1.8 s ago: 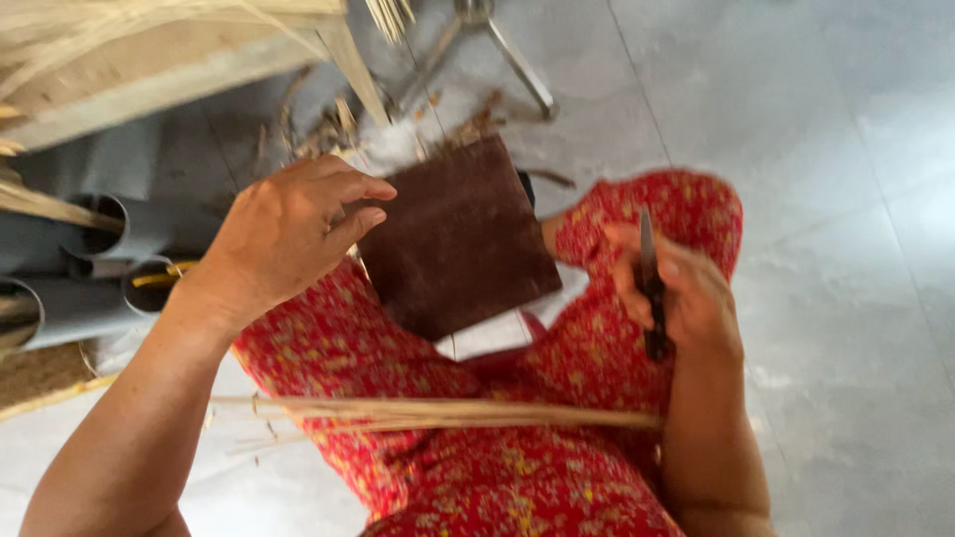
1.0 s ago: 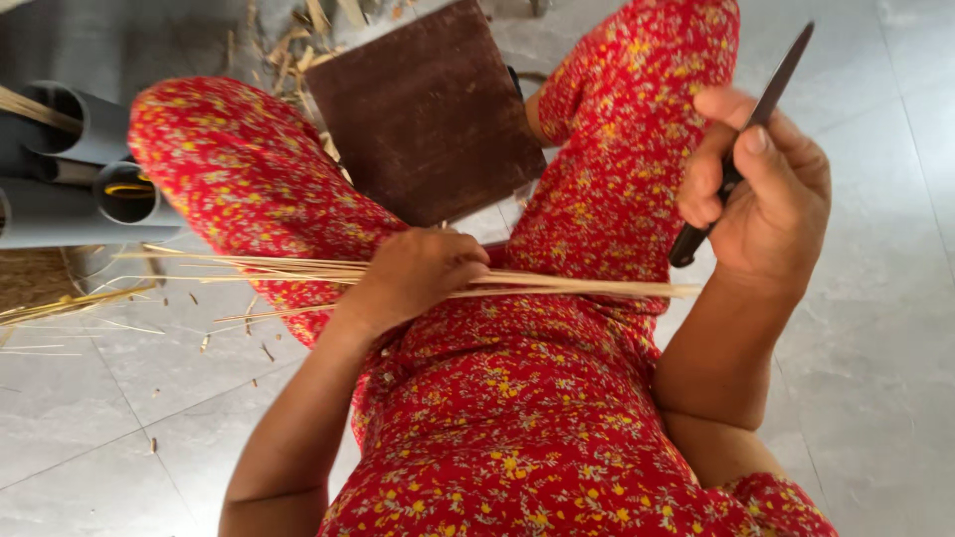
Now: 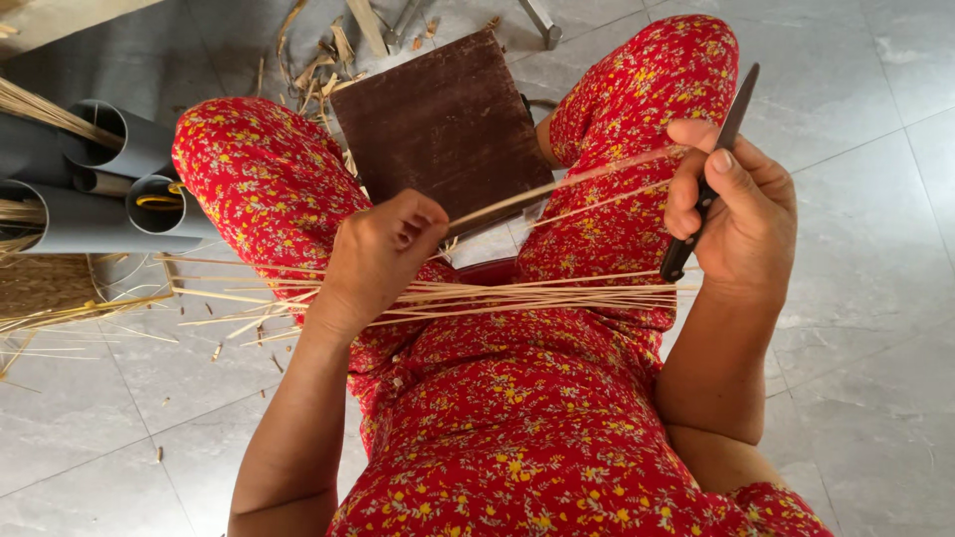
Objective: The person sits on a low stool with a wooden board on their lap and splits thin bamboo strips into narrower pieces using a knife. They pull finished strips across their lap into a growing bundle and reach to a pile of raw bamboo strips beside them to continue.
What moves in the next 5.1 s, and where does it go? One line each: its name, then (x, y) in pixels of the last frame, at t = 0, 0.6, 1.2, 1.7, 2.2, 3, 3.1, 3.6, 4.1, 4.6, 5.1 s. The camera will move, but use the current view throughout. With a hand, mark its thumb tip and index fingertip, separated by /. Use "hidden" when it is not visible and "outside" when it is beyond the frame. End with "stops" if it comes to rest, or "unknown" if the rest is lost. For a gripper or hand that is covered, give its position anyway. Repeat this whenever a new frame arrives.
black-handled knife: (710, 176) (564, 232) (664, 167) (541, 210) (609, 160) (788, 153) (793, 151) (642, 194) (690, 193) (557, 243) (570, 197)
thin bamboo strip: (463, 221) (509, 179) (548, 163) (344, 68) (395, 42) (443, 70) (446, 73) (373, 79) (441, 140) (431, 141) (397, 123)
left hand: (441, 227)/(436, 217) (486, 200)/(482, 188) (455, 211)/(459, 204) (315, 11)/outside (405, 102)/(407, 96) (329, 74)/(307, 69) (291, 79)/(272, 77) (391, 108)/(406, 105) (502, 193)/(501, 174) (485, 151)/(495, 112) (438, 109)/(438, 59)
right hand: (723, 155)/(688, 136) (555, 215)/(534, 157) (663, 140)/(655, 93) (523, 196)/(497, 172) (570, 162)/(566, 150) (754, 123)/(748, 122) (767, 112)/(759, 118) (597, 183)/(595, 141) (614, 182)/(608, 173) (559, 197)/(516, 193) (561, 198)/(558, 129)

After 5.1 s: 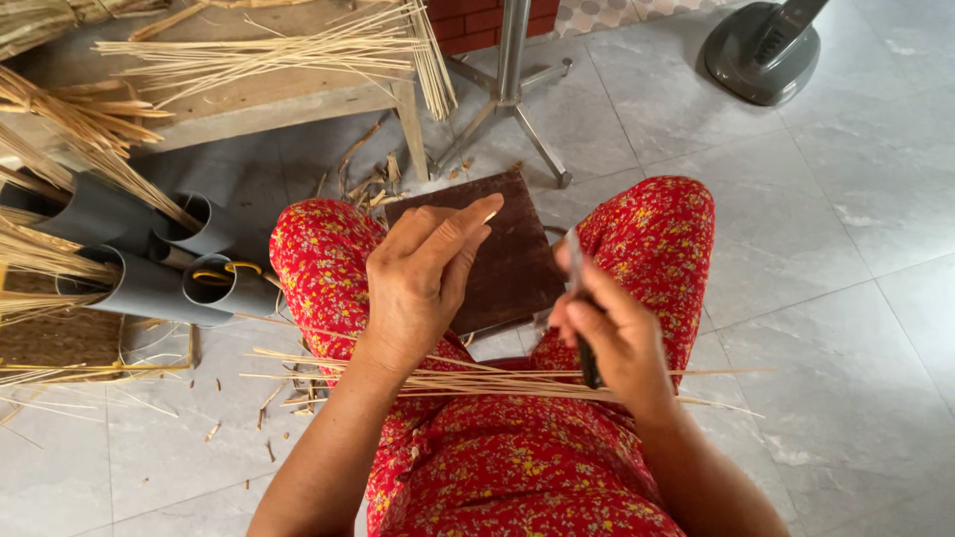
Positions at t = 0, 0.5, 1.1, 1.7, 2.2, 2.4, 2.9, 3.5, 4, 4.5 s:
black-handled knife: (580, 309) (550, 284) (530, 293) (529, 294) (524, 295) (524, 295) (516, 287) stops
thin bamboo strip: (455, 236) (472, 250) stops
left hand: (485, 229)/(494, 196) (498, 244)/(502, 205) (502, 254)/(501, 226) (496, 256)/(498, 228) (486, 254)/(492, 222) (487, 253)/(493, 221) (476, 253)/(485, 221) (485, 251)/(486, 231) (483, 254)/(484, 237) (482, 256)/(483, 241)
right hand: (573, 308)/(571, 254) (561, 279)/(536, 202) (545, 278)/(515, 223) (542, 284)/(514, 225) (537, 288)/(510, 229) (536, 285)/(506, 229) (523, 276)/(501, 229) stops

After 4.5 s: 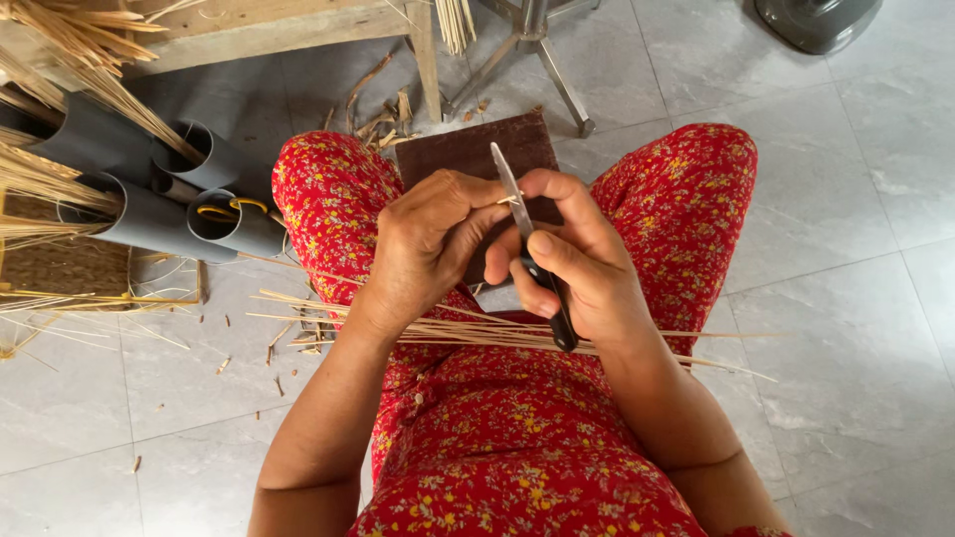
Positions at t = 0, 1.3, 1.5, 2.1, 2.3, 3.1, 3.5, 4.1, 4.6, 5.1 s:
black-handled knife: (530, 246) (511, 259) (531, 236) (646, 155) (642, 172) (555, 205) (561, 200) (641, 154) (767, 155) (629, 137)
thin bamboo strip: (492, 204) (554, 144) (577, 145) (604, 169) (599, 196) (562, 185) (564, 174) (542, 211) (498, 230) (458, 105)
left hand: (500, 211)/(502, 193) (480, 287)/(466, 309) (469, 289)/(445, 321) (462, 352)/(428, 372) (391, 376)/(445, 319) (496, 225)/(477, 156) (481, 247)/(485, 231) (430, 295)/(438, 278) (381, 295)/(393, 286) (442, 141)/(461, 132)
right hand: (540, 235)/(520, 188) (501, 269)/(521, 201) (521, 242)/(556, 170) (633, 161)/(678, 104) (622, 181)/(658, 140) (546, 219)/(569, 154) (552, 210)/(601, 136) (635, 142)/(695, 93) (777, 119)/(834, 69) (605, 100)/(585, 89)

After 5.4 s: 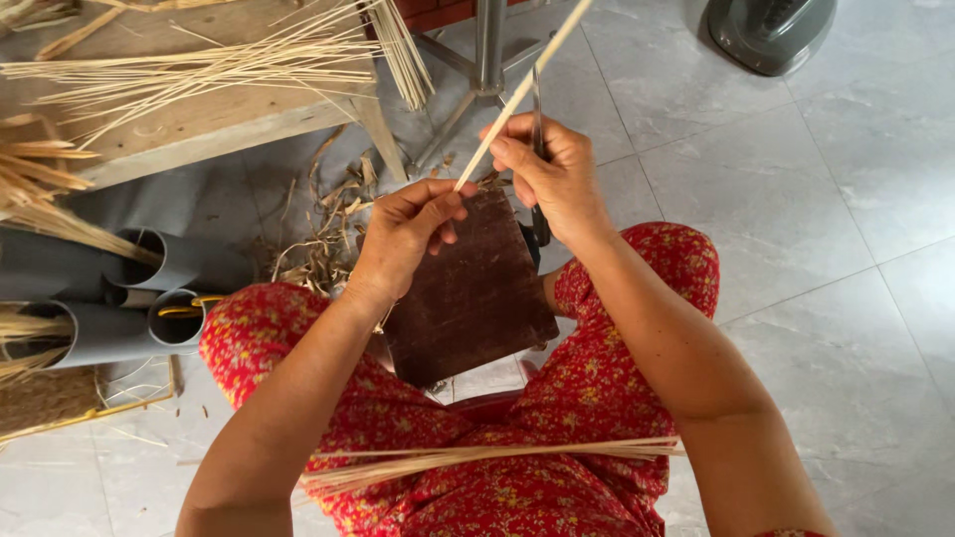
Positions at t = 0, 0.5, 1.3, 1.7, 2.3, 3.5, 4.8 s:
black-handled knife: (537, 157) (557, 172) (533, 237) (612, 201) (559, 251) (536, 245) (741, 184)
thin bamboo strip: (485, 146) (527, 144) (578, 155) (578, 161) (535, 149) (550, 154) (502, 178)
thin bamboo strip: hidden (494, 107) (492, 119) (474, 132) (455, 109) (445, 132) (449, 132)
left hand: (454, 198)/(470, 192) (453, 207)/(470, 198) (463, 232)/(471, 218) (416, 247)/(426, 240) (417, 237)/(424, 229) (434, 238)/(439, 220) (405, 251)/(411, 242)
right hand: (503, 143)/(493, 135) (523, 151)/(518, 164) (519, 218)/(510, 189) (608, 174)/(601, 144) (538, 216)/(533, 164) (523, 221)/(512, 180) (763, 139)/(782, 114)

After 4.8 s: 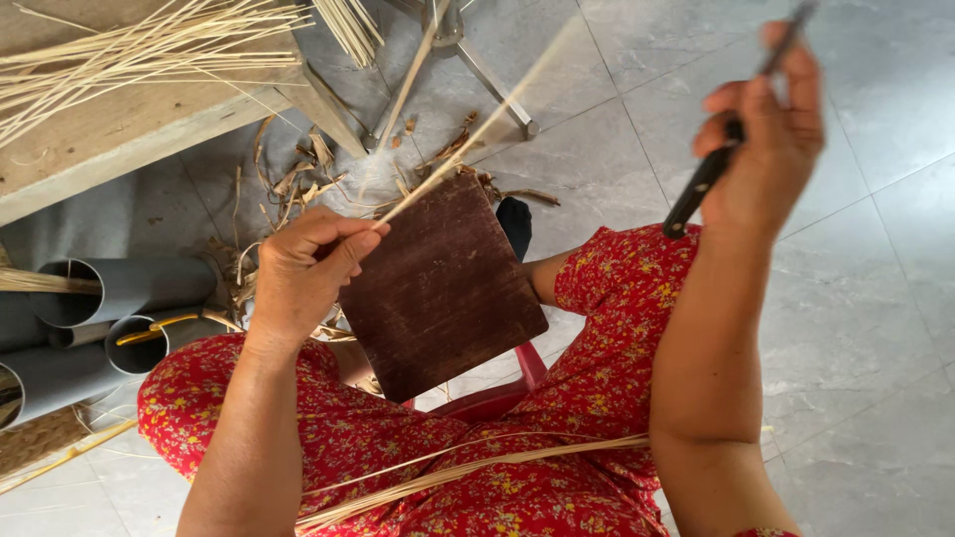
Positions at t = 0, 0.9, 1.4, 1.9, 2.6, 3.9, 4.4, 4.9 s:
black-handled knife: (736, 127) (530, 224) (514, 218) (741, 138) (674, 140) (512, 233) (492, 246) (483, 248)
thin bamboo strip: (470, 142) (524, 120) (544, 127) (552, 149) (584, 110) (390, 139) (438, 153) (443, 151)
thin bamboo strip: (403, 92) (419, 87) (448, 93) (469, 101) (463, 95) (333, 147) (396, 135) (414, 133)
left hand: (373, 237)/(378, 225) (402, 231)/(405, 220) (412, 242)/(415, 224) (412, 255)/(419, 245) (378, 229)/(383, 220) (388, 198)/(400, 196) (416, 222)/(424, 188) (426, 226)/(420, 207)
right hand: (763, 73)/(784, 39) (513, 191)/(495, 147) (493, 192)/(471, 162) (785, 90)/(790, 47) (684, 109)/(702, 48) (497, 237)/(493, 155) (477, 255)/(475, 155) (464, 242)/(447, 174)

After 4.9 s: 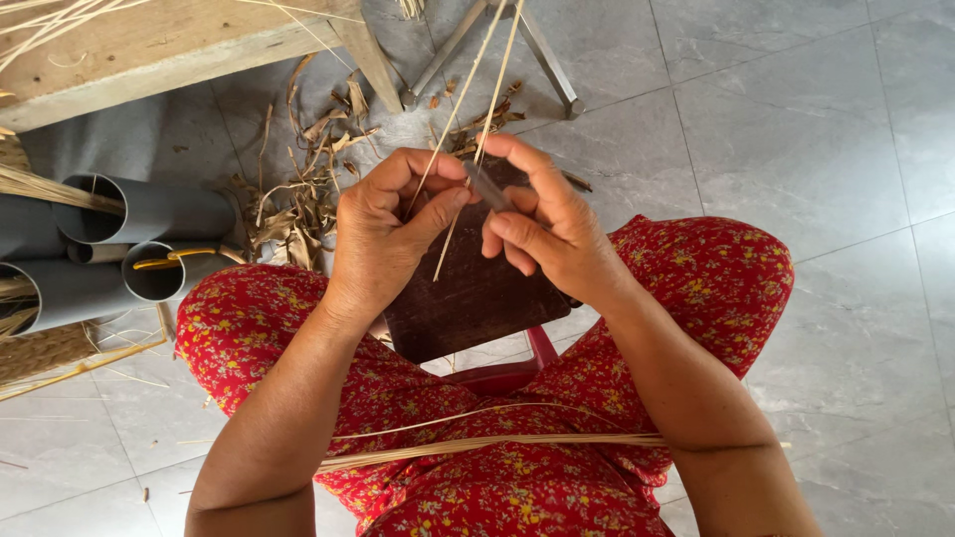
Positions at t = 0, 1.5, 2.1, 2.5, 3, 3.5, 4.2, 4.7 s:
black-handled knife: (515, 224) (565, 216) (522, 241) (549, 225) (680, 182) (702, 185) (549, 202) (553, 186)
thin bamboo strip: (489, 116) (514, 95) (517, 95) (509, 94) (536, 108) (593, 119) (642, 117) (641, 99)
thin bamboo strip: (463, 92) (464, 95) (471, 94) (469, 92) (484, 101) (395, 69) (497, 91) (524, 74)
left hand: (460, 193)/(457, 173) (449, 194)/(451, 176) (451, 198)/(456, 181) (448, 196)/(449, 180) (427, 215)/(430, 197) (347, 218)/(350, 202) (400, 222)/(402, 210) (426, 194)/(436, 185)
right hand: (496, 215)/(489, 142) (561, 190)/(546, 142) (503, 213)/(485, 160) (534, 201)/(521, 150) (713, 137)/(732, 81) (772, 110)/(805, 73) (539, 172)/(528, 133) (547, 153)/(530, 127)

